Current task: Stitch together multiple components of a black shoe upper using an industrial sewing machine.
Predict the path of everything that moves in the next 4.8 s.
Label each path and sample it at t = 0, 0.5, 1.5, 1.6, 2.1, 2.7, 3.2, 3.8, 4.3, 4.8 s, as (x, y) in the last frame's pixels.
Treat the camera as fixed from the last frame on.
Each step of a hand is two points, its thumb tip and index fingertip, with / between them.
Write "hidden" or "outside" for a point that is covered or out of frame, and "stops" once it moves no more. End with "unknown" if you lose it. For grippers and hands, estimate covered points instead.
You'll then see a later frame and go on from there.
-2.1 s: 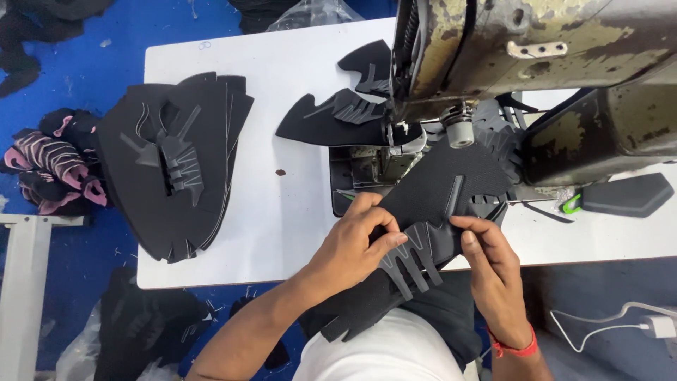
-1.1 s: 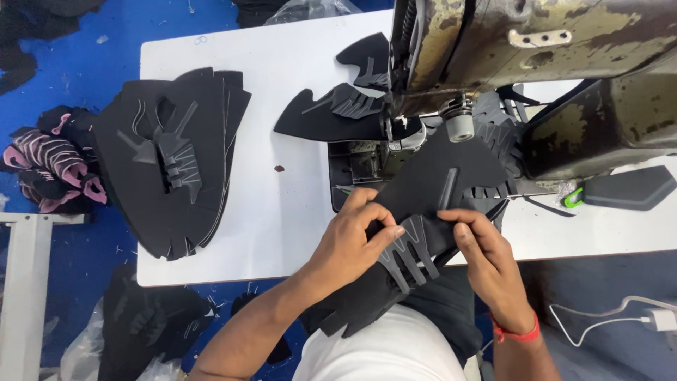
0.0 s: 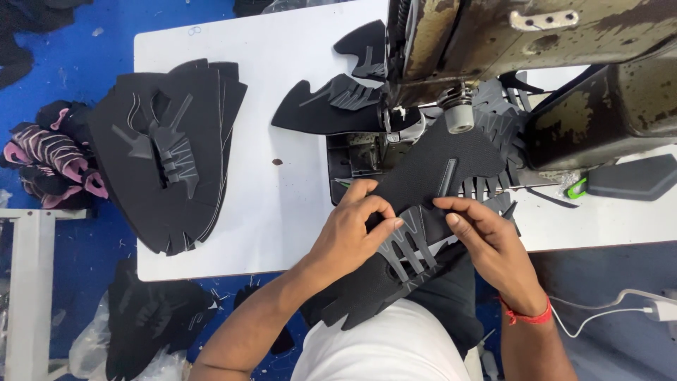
black shoe upper with grey overlay: (407, 222) (406, 220) (408, 224) (408, 224) (409, 224) (411, 222) (392, 213) (357, 200) (351, 184) (355, 176)
left hand: (400, 223)/(387, 219) (399, 222)/(386, 218) (402, 230)/(388, 223) (401, 230)/(388, 225) (401, 230)/(388, 225) (411, 228)/(398, 197) (392, 212)/(387, 196) (358, 190)/(363, 180) (363, 164)/(366, 147) (366, 143)/(369, 133)
right hand: (450, 219)/(437, 206) (449, 216)/(436, 203) (426, 245)/(433, 208) (426, 244)/(433, 209) (426, 246)/(432, 210) (435, 249)/(442, 213) (409, 241)/(420, 206) (377, 222)/(389, 201) (378, 182)/(395, 157) (384, 157)/(397, 127)

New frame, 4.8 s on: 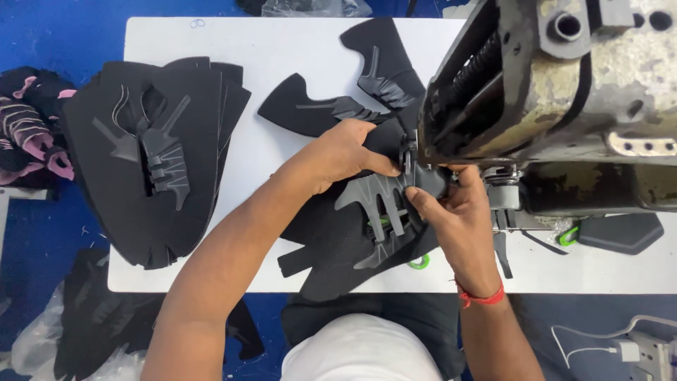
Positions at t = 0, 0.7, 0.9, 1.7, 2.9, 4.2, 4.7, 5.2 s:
left hand: (395, 174)/(397, 161) (397, 167)/(401, 152) (386, 163)/(370, 131) (396, 192)/(385, 141) (400, 189)/(388, 146) (406, 190)/(384, 147) (406, 192)/(385, 145) (405, 198)/(384, 144)
right hand: (412, 193)/(430, 162) (418, 185)/(431, 158) (442, 204)/(462, 179) (432, 195)/(424, 184) (412, 196)/(414, 194) (416, 203)/(407, 192) (428, 205)/(433, 180) (425, 204)/(433, 177)

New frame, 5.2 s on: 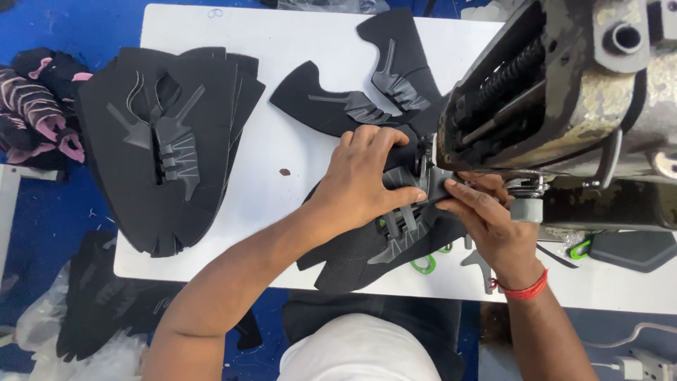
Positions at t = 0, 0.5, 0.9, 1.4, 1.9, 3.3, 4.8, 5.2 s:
black shoe upper with grey overlay: (398, 210) (394, 201) (400, 198) (398, 193) (406, 186) (403, 175) (408, 175) (414, 179)
green-handled scissors: (424, 259) (424, 259) (424, 259) (424, 259) (424, 259) hidden hidden (424, 294)
left hand: (419, 199)/(400, 142) (418, 191)/(405, 135) (419, 187)/(405, 125) (416, 188)/(411, 124) (417, 183)/(424, 113) (406, 184)/(404, 176) (402, 176)/(401, 164) (365, 170)/(325, 128)
right hand: (439, 206)/(450, 179) (438, 200)/(450, 176) (446, 186)/(457, 171) (444, 187)/(459, 175) (440, 196)/(452, 185) (458, 247)/(450, 228) (442, 262)/(436, 244) (427, 289)/(427, 277)

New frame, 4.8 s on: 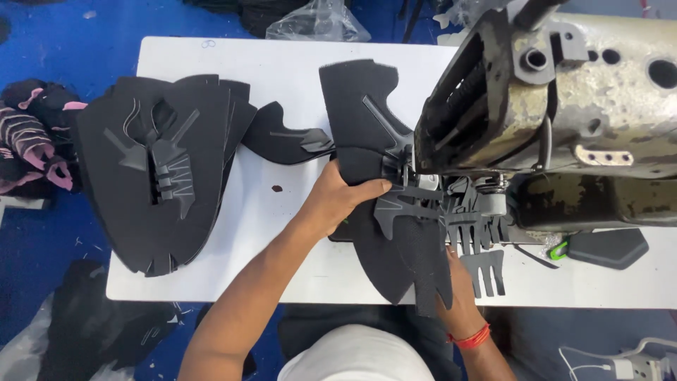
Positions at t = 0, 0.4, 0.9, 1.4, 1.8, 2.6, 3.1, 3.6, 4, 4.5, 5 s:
black shoe upper with grey overlay: (391, 185) (397, 188) (397, 188) (397, 188) (397, 188) (397, 188) (404, 194) (416, 194) (409, 194) (398, 191) (402, 188)
black shoe upper with grey overlay: (307, 140) (307, 140) (308, 125) (304, 130) (321, 93) (319, 79) stops
green-handled scissors: hidden (415, 301) (419, 304) (382, 267) hidden hidden hidden (414, 255) stops
left hand: (386, 186)/(385, 176) (352, 183)/(314, 145) (345, 161)/(342, 143) (349, 175)/(339, 142) (355, 172)/(363, 144) (292, 132)/(290, 112) (365, 144)/(364, 155) (390, 248)/(385, 236) (408, 199)/(387, 172) (395, 197)/(376, 151) (393, 181)/(392, 132)
right hand: (430, 270)/(424, 252) (418, 297)/(418, 286) (417, 294)/(417, 280) (378, 261)/(383, 237) (420, 276)/(419, 260) (432, 280)/(433, 271) (477, 265)/(468, 242) (529, 175)/(552, 155) (490, 196)/(462, 177) (458, 200)/(421, 180) (459, 207)/(424, 180)

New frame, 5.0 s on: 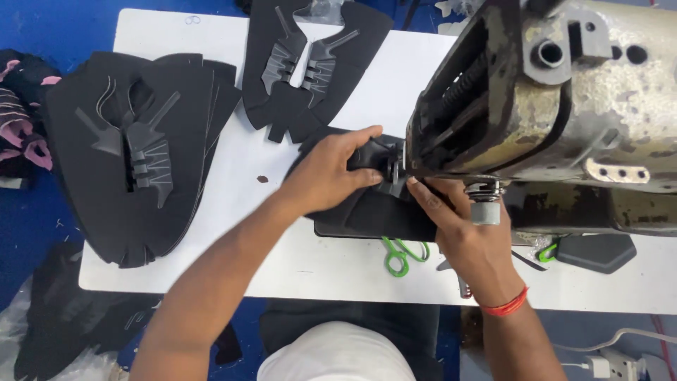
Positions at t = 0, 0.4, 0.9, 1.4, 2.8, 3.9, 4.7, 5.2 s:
black shoe upper with grey overlay: (386, 188) (383, 188) (378, 191) (387, 187) (360, 192) (360, 192) (357, 193) (354, 195)
left hand: (380, 179)/(381, 127) (388, 172)/(407, 146) (386, 167)/(404, 129) (404, 146)/(411, 127) (394, 153)/(428, 101) (384, 205)/(381, 154) (377, 203)/(382, 156) (376, 195)/(380, 157)
right hand: (445, 209)/(411, 180) (435, 217)/(407, 188) (431, 211)/(406, 186) (429, 219)/(404, 188) (416, 203)/(423, 189) (416, 209)/(410, 192) (393, 206)/(394, 196) (402, 225)/(389, 194)

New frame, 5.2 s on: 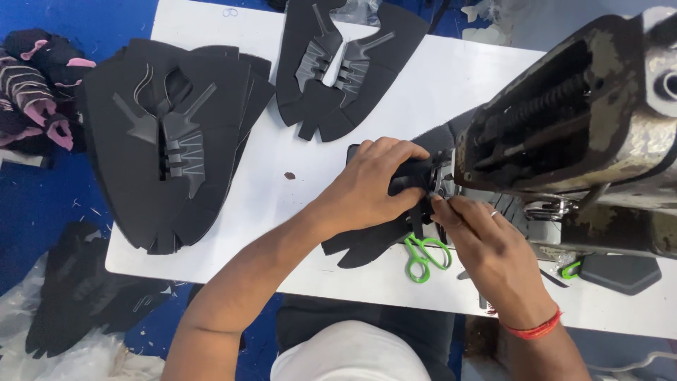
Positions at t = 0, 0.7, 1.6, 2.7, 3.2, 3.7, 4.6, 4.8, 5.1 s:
black shoe upper with grey overlay: (404, 196) (406, 196) (406, 197) (410, 197) (417, 196) (423, 198) (415, 194) (416, 191) (416, 188)
left hand: (416, 196)/(423, 157) (418, 193)/(424, 158) (424, 200)/(420, 162) (433, 208)/(419, 159) (437, 203)/(416, 156) (438, 202)/(412, 158) (431, 205)/(422, 149) (430, 204)/(427, 150) (428, 202)/(436, 144)
right hand: (443, 229)/(434, 197) (439, 209)/(441, 199) (448, 219)/(449, 198) (455, 211)/(461, 190) (470, 206)/(469, 190) (469, 206)/(466, 185) (456, 205)/(466, 188) (454, 206)/(465, 190) (450, 205)/(465, 192)

